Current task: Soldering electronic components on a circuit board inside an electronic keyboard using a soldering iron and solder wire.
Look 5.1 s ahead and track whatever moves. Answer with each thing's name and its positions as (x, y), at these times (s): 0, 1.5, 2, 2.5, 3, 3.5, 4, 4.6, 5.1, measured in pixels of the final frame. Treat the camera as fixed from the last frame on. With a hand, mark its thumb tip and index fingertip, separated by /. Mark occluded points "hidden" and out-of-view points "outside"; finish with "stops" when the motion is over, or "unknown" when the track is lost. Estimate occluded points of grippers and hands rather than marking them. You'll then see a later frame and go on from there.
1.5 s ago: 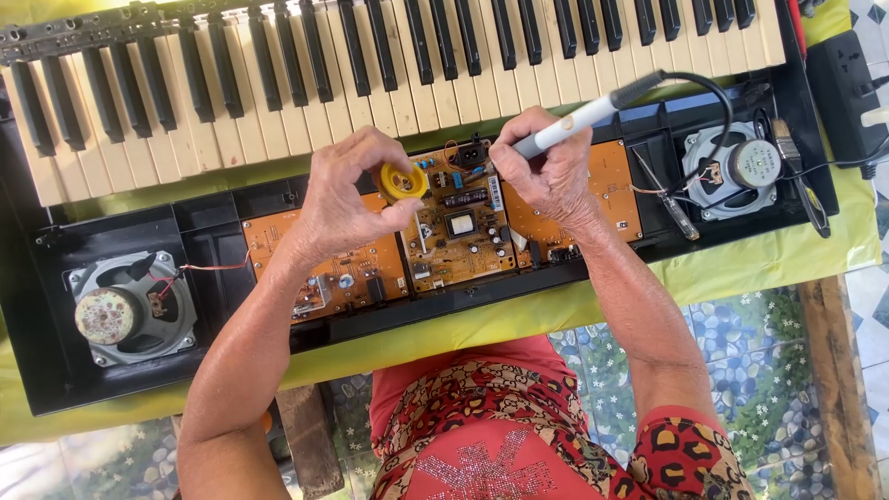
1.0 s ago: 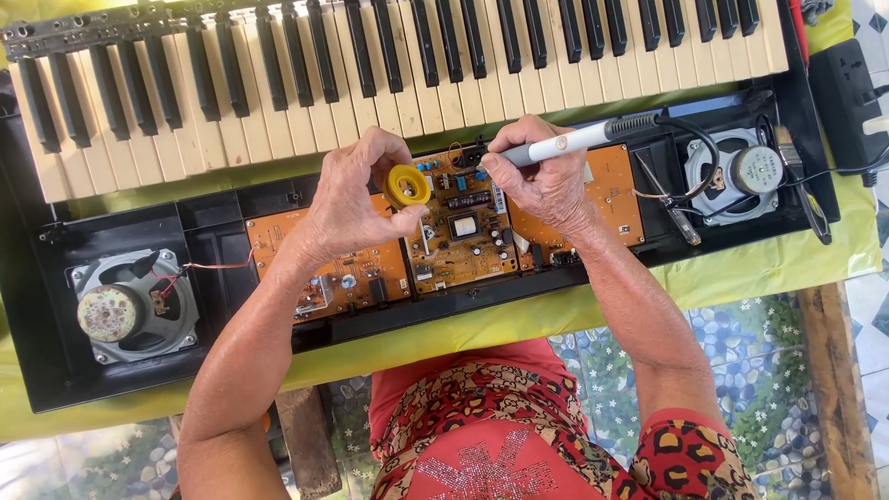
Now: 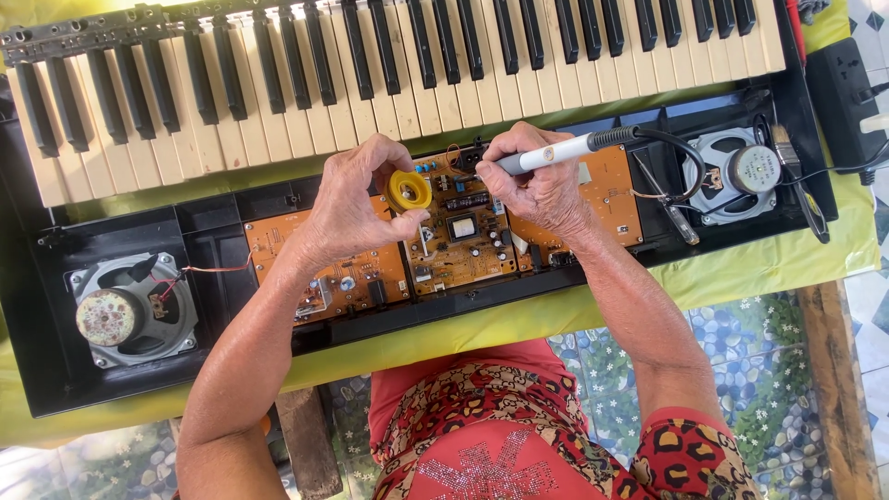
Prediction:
yellow solder wire spool: (408, 192) (419, 186) (424, 181) (413, 180) (413, 181) (409, 183) (415, 188) (431, 178) (420, 177)
white and grey soldering iron: (545, 156) (530, 161) (509, 155) (507, 154) (504, 152) (495, 153) (490, 155) (519, 162) (555, 140)
left hand: (420, 210)/(411, 170) (435, 208)/(417, 171) (436, 199)/(423, 164) (427, 192)/(415, 164) (428, 193)/(414, 167) (423, 195)/(408, 168) (431, 201)/(414, 174) (447, 198)/(433, 167) (430, 190)/(419, 172)
right hand: (478, 154)/(489, 162) (486, 157)/(492, 165) (476, 164)/(489, 160) (480, 169)/(495, 163) (476, 169)/(495, 155) (470, 170)/(489, 145) (470, 176)/(484, 153) (495, 173)/(511, 179) (504, 140)/(517, 147)

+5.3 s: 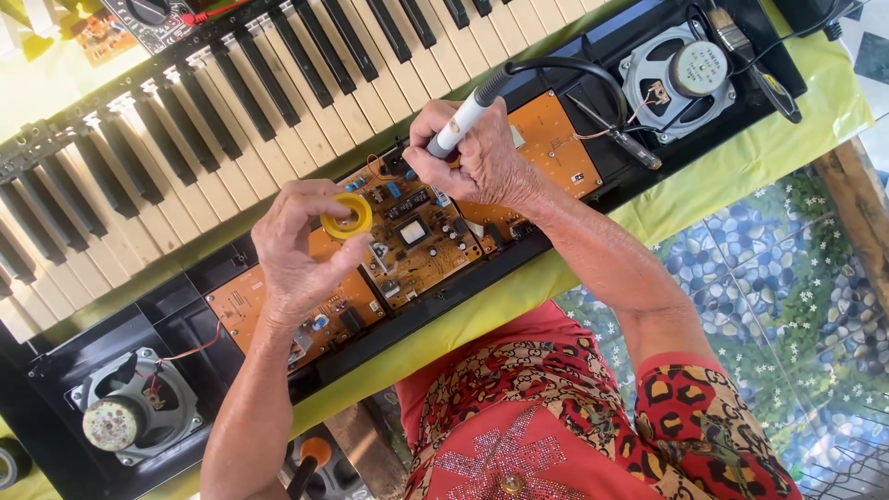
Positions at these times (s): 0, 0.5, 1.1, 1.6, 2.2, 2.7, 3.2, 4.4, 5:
yellow solder wire spool: (347, 215) (362, 220) (364, 221) (366, 220) (367, 222) (365, 221) (361, 213) (360, 160) (360, 167)
white and grey soldering iron: (456, 128) (448, 135) (441, 141) (436, 139) (438, 137) (439, 136) (437, 139) (440, 130) (439, 132)
left hand: (365, 225)/(344, 213) (382, 231)/(361, 220) (385, 236)/(366, 222) (385, 229)/(369, 221) (385, 229)/(370, 223) (384, 230)/(368, 219) (379, 227)/(360, 206) (378, 161)/(349, 140) (376, 189)/(351, 145)
right hand: (406, 145)/(424, 148) (398, 152)/(418, 154) (396, 153)/(411, 158) (390, 154)/(411, 160) (393, 151)/(409, 159) (393, 150)/(410, 157) (391, 155)/(411, 161) (398, 153)/(409, 149) (391, 153)/(407, 155)

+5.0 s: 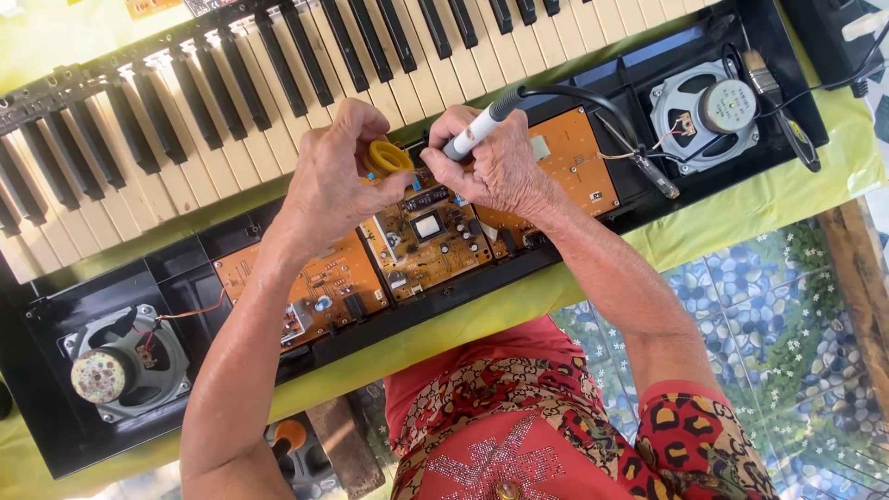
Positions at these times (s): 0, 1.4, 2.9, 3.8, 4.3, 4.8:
yellow solder wire spool: (389, 157) (417, 245) (360, 271) (370, 264) (393, 275) (360, 289)
white and grey soldering iron: (472, 133) (481, 142) (515, 161) (503, 172) (494, 171) (541, 190)
left hand: (401, 181)/(384, 135) (424, 267)/(418, 225) (359, 290)/(332, 246) (380, 283)/(342, 247) (415, 293)/(373, 264) (385, 300)/(359, 288)
right hand: (423, 148)/(438, 152) (427, 148)/(438, 157) (454, 172)/(444, 181) (431, 189)/(444, 202) (433, 184)/(447, 199) (485, 205)/(472, 182)

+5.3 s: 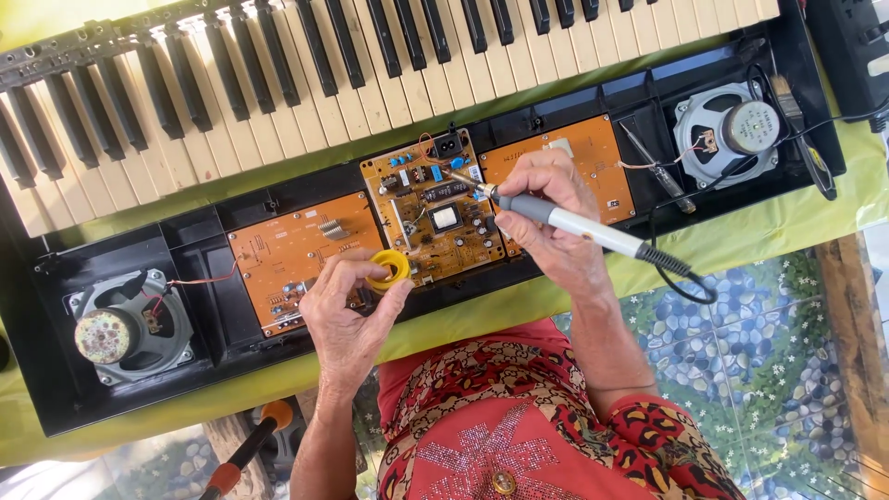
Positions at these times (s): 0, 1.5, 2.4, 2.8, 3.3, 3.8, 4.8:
yellow solder wire spool: (388, 269) (413, 256) (410, 246) (395, 228) (385, 188) (380, 175) (375, 165)
white and grey soldering iron: (569, 222) (558, 251) (519, 248) (513, 242) (509, 243) (521, 231) (519, 203)
left hand: (408, 277)/(383, 275) (429, 261)/(411, 264) (429, 248)/(409, 255) (414, 236)/(393, 241) (401, 194)/(383, 193) (396, 185)/(379, 179) (396, 196)/(380, 171)
right hand: (498, 208)/(504, 190) (496, 233)/(513, 221) (470, 233)/(473, 219) (465, 226)/(465, 216) (447, 221)/(456, 221) (453, 210)/(462, 217) (456, 181)/(463, 199)

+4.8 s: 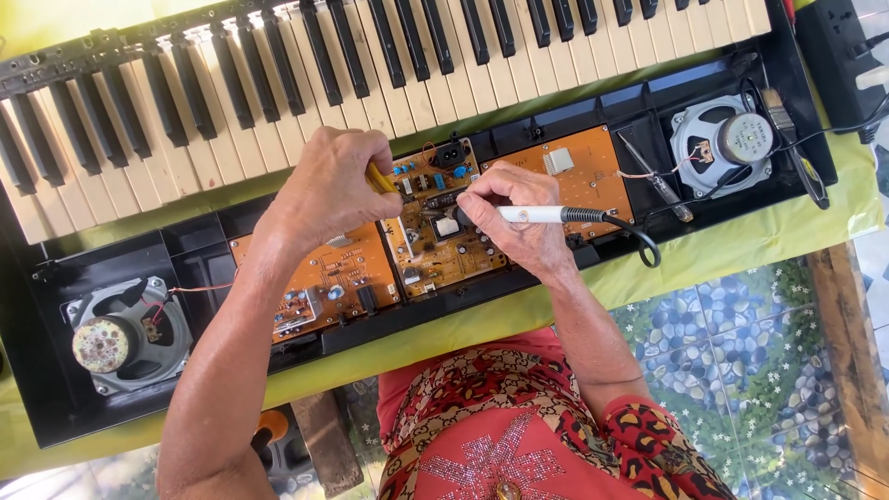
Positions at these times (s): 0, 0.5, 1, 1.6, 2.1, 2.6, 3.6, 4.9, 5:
yellow solder wire spool: (379, 176) (351, 157) (361, 221) (369, 253) (354, 283) (331, 290) (343, 295) (365, 265) (369, 268)
white and grey soldering iron: (522, 214) (523, 216) (530, 233) (532, 255) (530, 266) (515, 282) (546, 223) (528, 226) (525, 225)
left hand: (400, 207)/(384, 182) (370, 176)/(348, 159) (373, 233)/(356, 208) (379, 268)/(360, 243) (344, 291)/(350, 265) (325, 302)/(330, 272) (365, 303)/(340, 295) (382, 271)/(365, 273) (387, 274)/(368, 276)
right hand: (460, 192)/(468, 210) (463, 193)/(471, 216) (468, 213)/(458, 202) (461, 236)/(460, 239) (461, 263)/(458, 271) (446, 291)/(442, 292) (524, 203)/(497, 193) (484, 220)/(489, 204) (481, 223)/(485, 205)

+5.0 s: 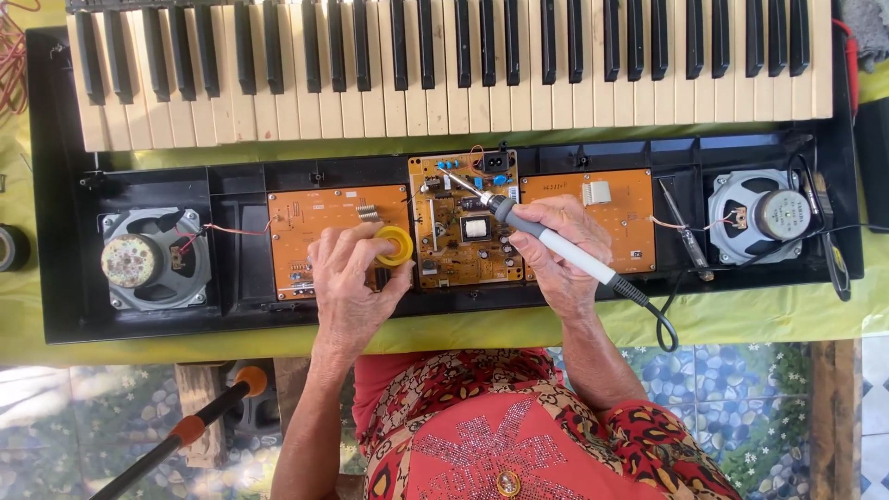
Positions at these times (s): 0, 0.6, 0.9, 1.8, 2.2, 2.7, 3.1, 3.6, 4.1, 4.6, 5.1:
yellow solder wire spool: (393, 246) (408, 252) (417, 251) (391, 176) (353, 192) (367, 248) (389, 247) (362, 290) (322, 297) (318, 296) (360, 286)
white and grey soldering iron: (553, 240) (517, 245) (520, 244) (520, 245) (552, 248) (539, 265) (542, 272) (635, 259) (564, 261) (492, 249) (521, 243)
left hand: (408, 256)/(392, 253) (420, 266)/(404, 259) (428, 263)/(411, 259) (405, 189)/(390, 183) (371, 207)/(351, 200) (372, 269)/(357, 256) (386, 266)/(376, 253) (334, 302)/(350, 292) (334, 304)/(320, 300) (337, 304)/(321, 296) (375, 295)/(357, 282)
right hand: (512, 228)/(519, 212) (479, 229)/(484, 210) (483, 227)/(486, 208) (482, 227)/(485, 208) (523, 233)/(517, 216) (485, 252)/(475, 244) (477, 250)/(475, 254) (562, 240)/(575, 257) (624, 268)/(518, 239) (444, 253)/(448, 233) (476, 240)/(487, 225)

